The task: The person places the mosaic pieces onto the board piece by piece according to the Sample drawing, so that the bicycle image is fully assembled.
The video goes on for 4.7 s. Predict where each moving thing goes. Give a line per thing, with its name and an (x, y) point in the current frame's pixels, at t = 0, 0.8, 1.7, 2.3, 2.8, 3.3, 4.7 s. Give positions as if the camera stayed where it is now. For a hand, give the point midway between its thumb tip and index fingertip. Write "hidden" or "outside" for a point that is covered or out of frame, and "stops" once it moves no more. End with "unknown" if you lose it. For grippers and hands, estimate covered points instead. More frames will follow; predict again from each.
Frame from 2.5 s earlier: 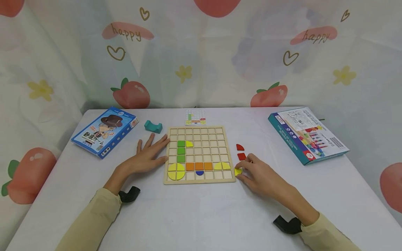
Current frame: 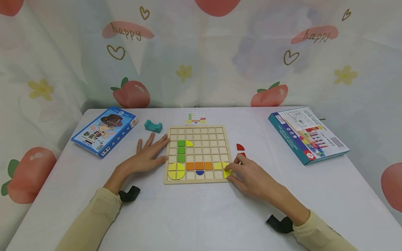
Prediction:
yellow quarter-circle tile: hidden hidden (257, 178) (254, 178) (250, 178) (250, 178) (247, 177)
right hand: (233, 175) (245, 175) (263, 181) (260, 181) (258, 179) (257, 181) (253, 180)

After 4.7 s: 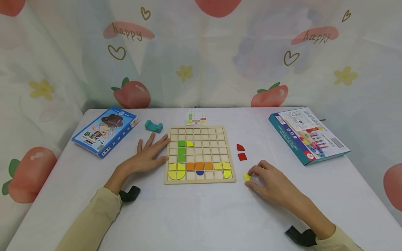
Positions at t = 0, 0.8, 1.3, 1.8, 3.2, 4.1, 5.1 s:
yellow quarter-circle tile: (247, 177) (245, 178) (244, 176) (235, 173) (219, 174) stops
right hand: (253, 181) (253, 181) (252, 179) (243, 176) (227, 176) (231, 172) (248, 158)

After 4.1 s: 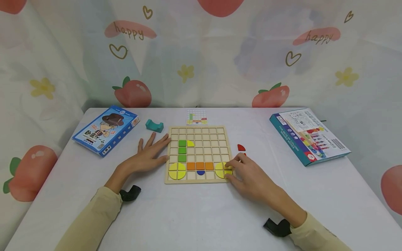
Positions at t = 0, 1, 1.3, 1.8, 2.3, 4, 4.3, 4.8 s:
red square tile: hidden (243, 157) (242, 157) (243, 156) (237, 156) (225, 157) stops
right hand: (232, 172) (249, 158) (250, 158) (250, 158) (244, 157) (233, 158) (238, 154) (246, 149)

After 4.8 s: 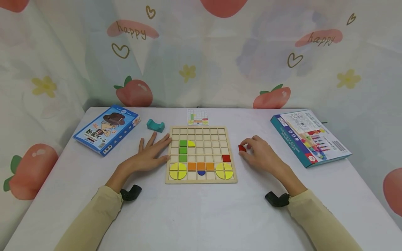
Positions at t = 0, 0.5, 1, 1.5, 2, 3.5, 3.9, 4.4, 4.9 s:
red quarter-circle tile: (242, 148) (241, 148) (241, 150) (240, 150) (238, 151) (218, 158) stops
right hand: (247, 150) (246, 151) (248, 151) (249, 152) (247, 152) (227, 158) stops

